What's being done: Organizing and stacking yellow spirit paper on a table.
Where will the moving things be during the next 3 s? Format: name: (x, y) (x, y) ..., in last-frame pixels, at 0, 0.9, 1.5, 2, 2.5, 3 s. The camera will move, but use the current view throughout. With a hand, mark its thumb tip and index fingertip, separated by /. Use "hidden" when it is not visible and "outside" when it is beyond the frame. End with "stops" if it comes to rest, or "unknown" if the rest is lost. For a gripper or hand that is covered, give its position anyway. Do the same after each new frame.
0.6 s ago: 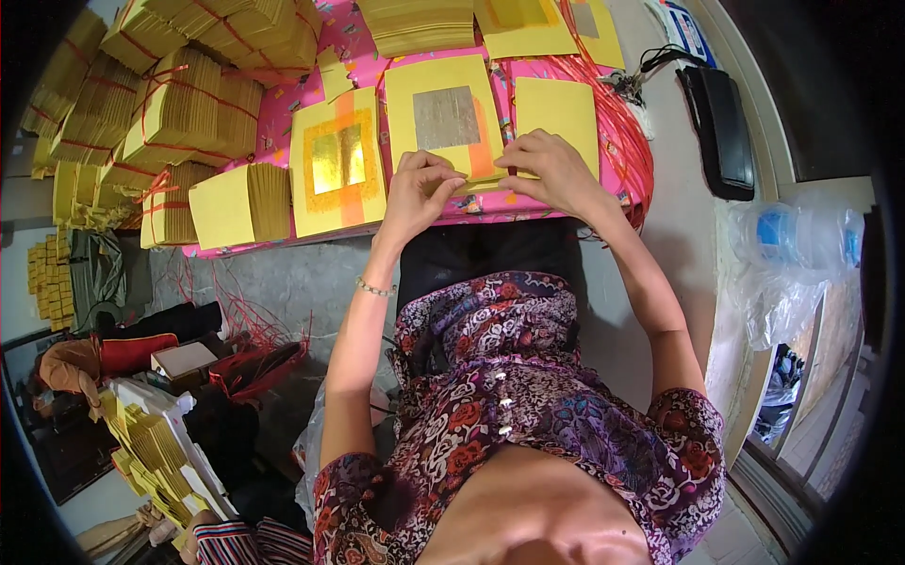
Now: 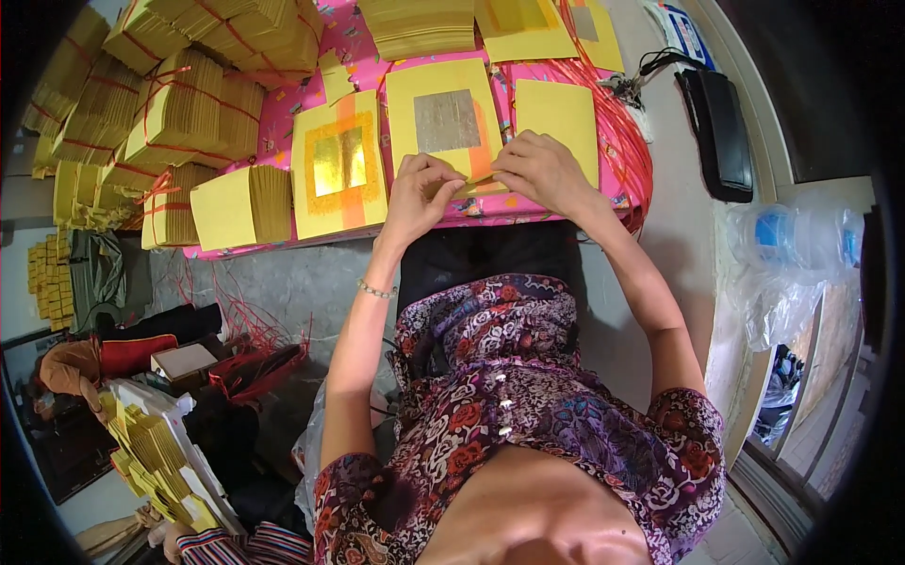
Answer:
sheaf of yellow spirit paper with silver foil: (444, 123) (442, 112) (470, 159) (482, 153) stops
left hand: (460, 187)/(459, 178) (401, 160)/(396, 140) (452, 165)/(428, 126) (464, 137)/(461, 116) (471, 130)/(472, 114) (475, 128)/(482, 122)
right hand: (504, 179)/(504, 166) (467, 144)/(503, 64) (482, 194)/(474, 137) (497, 145)/(487, 131) (506, 134)/(493, 127) (509, 133)/(496, 125)

